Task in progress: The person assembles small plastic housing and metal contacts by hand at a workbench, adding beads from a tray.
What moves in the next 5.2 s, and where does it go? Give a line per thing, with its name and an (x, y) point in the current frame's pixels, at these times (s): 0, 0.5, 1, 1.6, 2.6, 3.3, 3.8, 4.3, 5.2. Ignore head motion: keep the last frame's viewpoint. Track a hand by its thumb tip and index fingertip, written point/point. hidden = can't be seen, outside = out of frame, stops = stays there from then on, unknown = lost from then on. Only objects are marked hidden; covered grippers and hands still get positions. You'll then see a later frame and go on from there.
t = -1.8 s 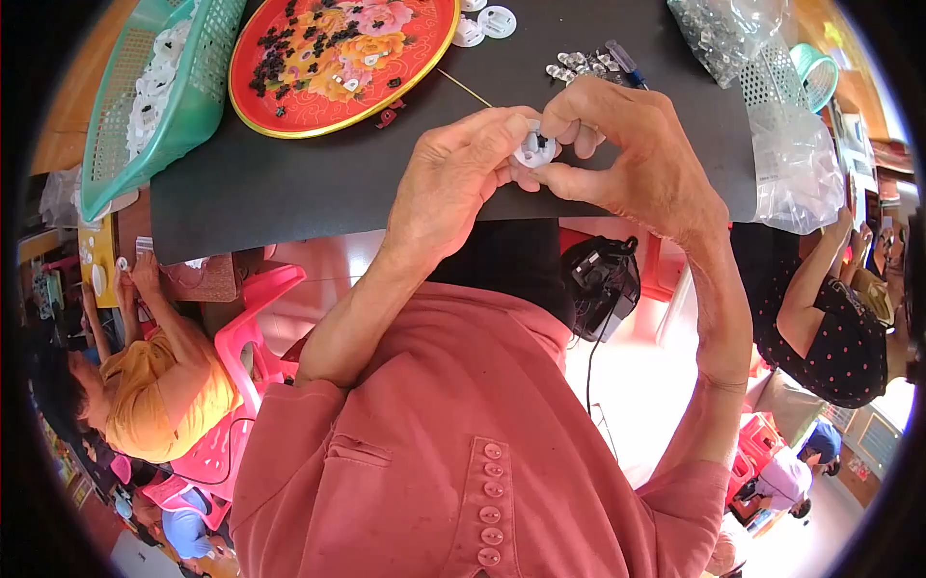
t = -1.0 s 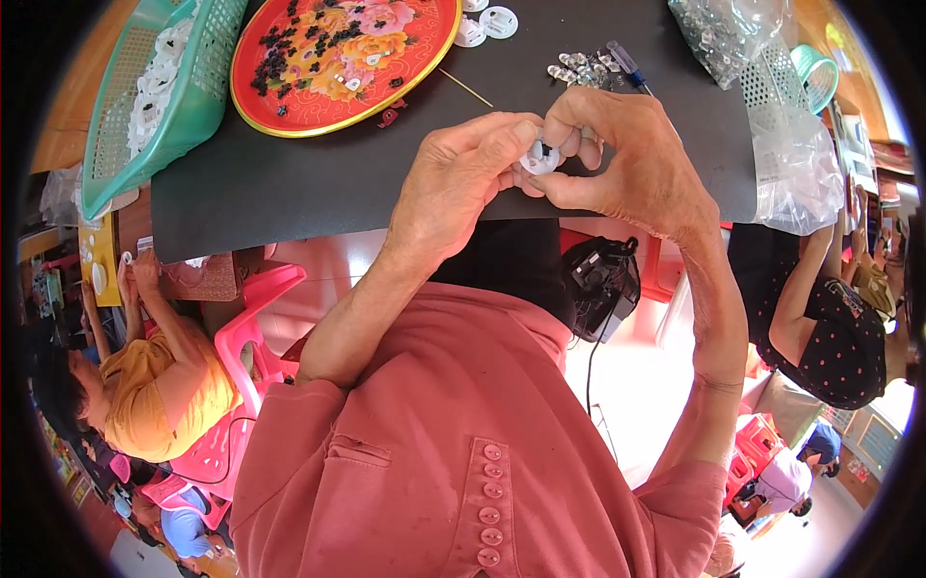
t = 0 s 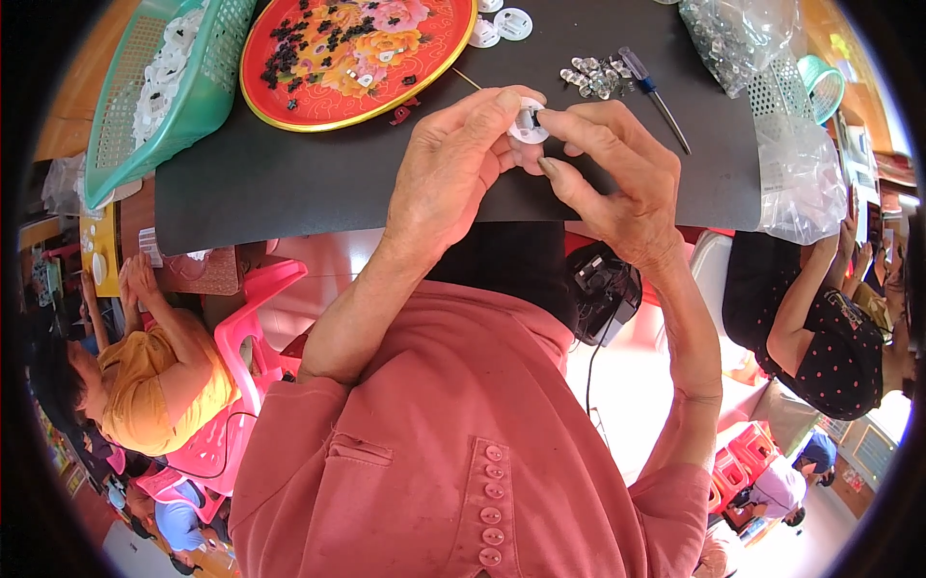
round white plastic housing with black insert: (530, 123) (539, 133) (540, 123) (364, 63) hidden hidden hidden hidden hidden
round white plastic housing: (512, 25) (512, 25) (512, 25) (512, 25) (513, 21) (550, 156) (558, 158) (564, 158) (582, 179)
left hand: (501, 91)/(539, 100) (519, 104)/(552, 111) (515, 95)/(551, 100) (322, 56)/(348, 38) (535, 174)/(556, 167) (527, 130)/(546, 137) (535, 142)/(561, 136) (548, 156)/(572, 139) (578, 143)/(589, 154)
right hand: (549, 170)/(547, 123) (568, 150)/(556, 122) (561, 159)/(556, 116) (574, 161)/(572, 110) (526, 15)/outside (565, 150)/(551, 132) (590, 147)/(578, 124) (586, 162)/(578, 126) (597, 175)/(595, 163)

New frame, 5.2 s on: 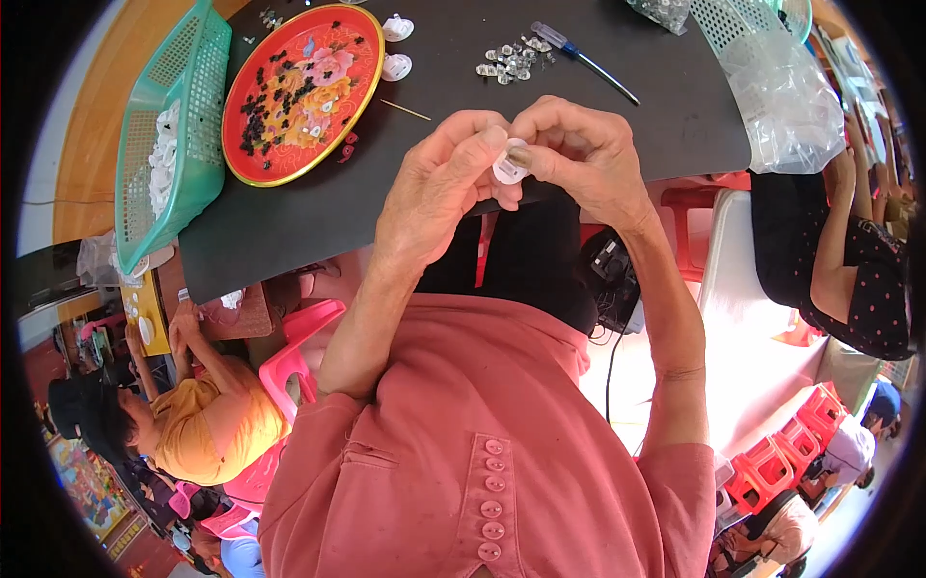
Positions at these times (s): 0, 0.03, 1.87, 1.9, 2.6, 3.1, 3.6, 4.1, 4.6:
round white plastic housing: (511, 162) (511, 159) (482, 127) (483, 128) (484, 133) (484, 129) (463, 124) (467, 133) (474, 133)
small clear LED with metal leads: hidden hidden (547, 65) (548, 65) (556, 82) (542, 99) (488, 117) hidden hidden
left hand: (488, 129)/(515, 136) (485, 129)/(514, 134) (450, 124)/(494, 118) (451, 124)/(495, 118) (454, 125)/(495, 120) (457, 121)/(497, 115) (452, 118)/(490, 111) (459, 120)/(497, 115) (461, 120)/(503, 121)
right hand: (520, 153)/(515, 142) (520, 150)/(516, 140) (566, 62)/(555, 54) (566, 64)/(556, 56) (575, 88)/(563, 75) (556, 105)/(558, 93) (514, 122)/(501, 111) (513, 144)/(495, 132) (519, 141)/(504, 129)

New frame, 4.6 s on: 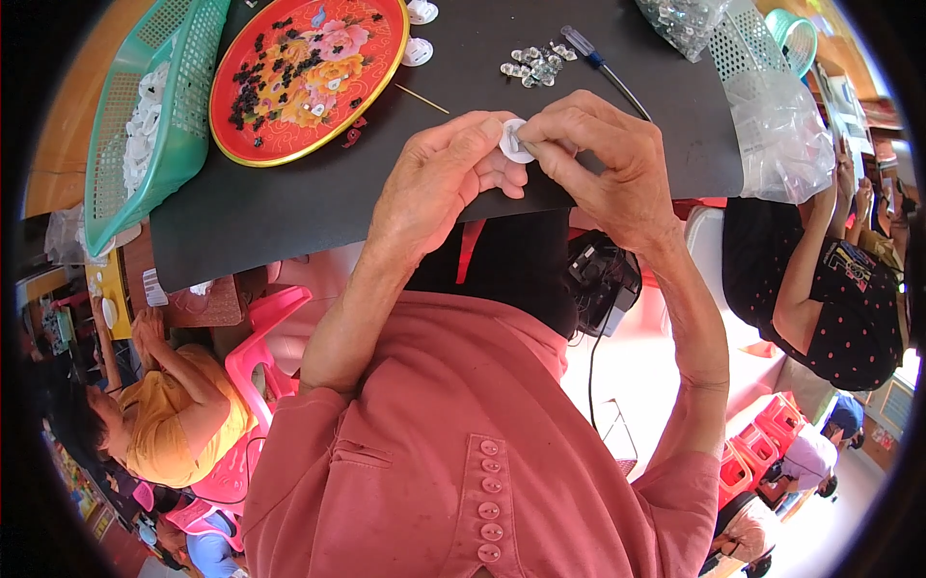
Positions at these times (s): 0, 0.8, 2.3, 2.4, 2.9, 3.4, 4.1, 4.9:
round white plastic housing: (515, 140) (512, 138) (504, 126) (503, 125) (507, 133) (505, 131) (505, 127) (504, 153)
small clear LED with metal leads: hidden (515, 138) (504, 125) (503, 123) (509, 126) (508, 126) (508, 124) (508, 136)
left hand: (484, 119)/(523, 125) (482, 121)/(519, 124) (490, 129)/(506, 115) stops
right hand: (543, 149)/(533, 136) (552, 130)/(538, 115) (515, 142)/(521, 132) (513, 142)/(521, 131) (516, 138)/(530, 132) (515, 136)/(525, 127) (530, 134)/(527, 128) (529, 164)/(520, 146)

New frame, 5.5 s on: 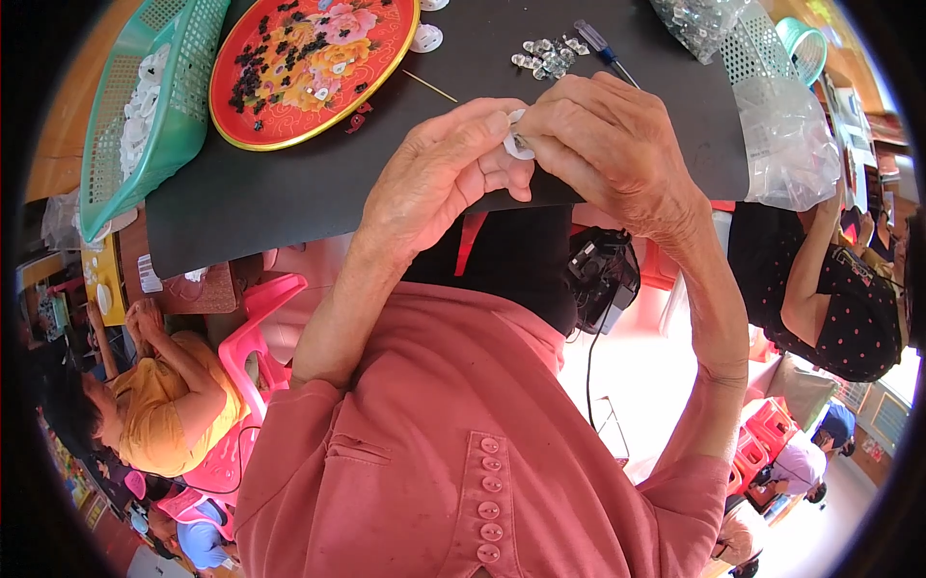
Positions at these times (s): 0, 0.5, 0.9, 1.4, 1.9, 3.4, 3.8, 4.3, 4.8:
left hand: (490, 110)/(532, 115) (488, 110)/(536, 132) (496, 113)/(530, 124) (492, 112)/(536, 131) (493, 112)/(535, 128) (506, 130)/(539, 134) (501, 127)/(535, 134) (504, 125)/(529, 131) (503, 121)/(532, 124)
right hand: (537, 151)/(545, 133) (544, 146)/(552, 130) (550, 158)/(561, 147) (541, 165)/(556, 145) (548, 161)/(556, 140) (552, 158)/(556, 147) (541, 156)/(532, 131) (550, 154)/(534, 128) (543, 142)/(529, 87)

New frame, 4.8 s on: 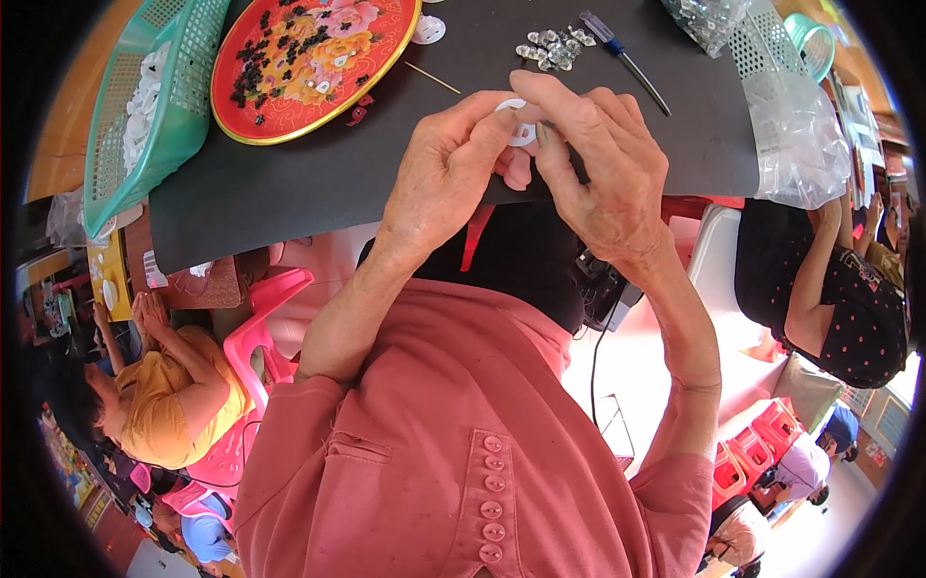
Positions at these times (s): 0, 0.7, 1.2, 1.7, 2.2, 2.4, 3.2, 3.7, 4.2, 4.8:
round white plastic housing: (517, 124) (511, 109) (513, 112) (520, 105) (510, 107) (504, 115) (495, 127) (506, 137) (497, 134) (497, 124)
small clear LED with metal leads: hidden hidden hidden (517, 106) (507, 109) (501, 117) (492, 129) hidden hidden hidden
left hand: (507, 112)/(537, 115) (488, 103)/(523, 101) (490, 97)/(526, 94) (480, 87)/(524, 87) (464, 80)/(523, 82) (454, 89)/(520, 88) (445, 112)/(501, 100) (467, 120)/(515, 117) (479, 116)/(523, 134) (473, 113)/(521, 116)
right hand: (548, 133)/(531, 75) (556, 123)/(543, 80) (537, 127)/(514, 65) (589, 82)/(581, 39) (574, 95)/(565, 58) (569, 97)/(558, 59) (557, 93)/(545, 60) (511, 31)/(498, 16) (372, 11)/(356, 6) (368, 31)/(360, 24)

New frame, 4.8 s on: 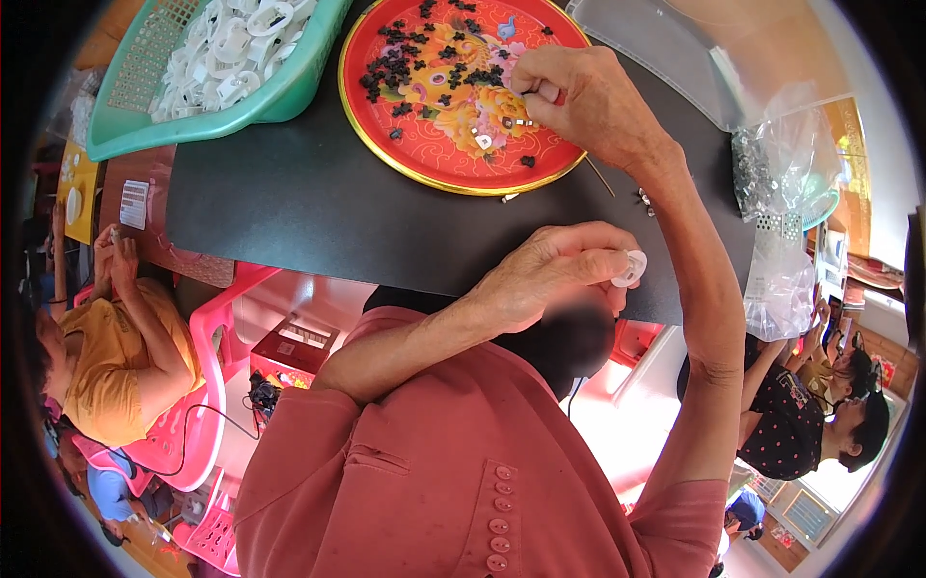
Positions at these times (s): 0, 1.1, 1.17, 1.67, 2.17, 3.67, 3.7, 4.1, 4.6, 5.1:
round white plastic housing: (629, 269) (602, 239) (603, 239) (624, 248) (627, 256) (620, 253) (619, 253) (630, 257) (639, 249) (627, 250)
small clear LED with metal leads: hidden (600, 238) (600, 238) (621, 250) hidden hidden hidden hidden hidden hidden
tiny black plastic piece: hidden (643, 204) (642, 211) (639, 242) (634, 246) (625, 242) (625, 242) (632, 246) (641, 241) (630, 242)
left hand: (625, 259)/(641, 264) (589, 222)/(610, 225) (589, 218)/(610, 225) (606, 223)/(630, 241) (610, 228)/(629, 246) (607, 226)/(626, 253) (608, 226)/(626, 253) (616, 233)/(631, 256) (624, 235)/(643, 238) (611, 230)/(632, 240)
right hand: (533, 97)/(527, 85) (658, 208)/(650, 192) (658, 213)/(651, 199) (644, 248)/(656, 233) (645, 254)/(652, 249) (629, 267)/(643, 248) (627, 268)/(642, 249) (628, 278)/(645, 251) (624, 270)/(654, 245) (617, 269)/(645, 248)

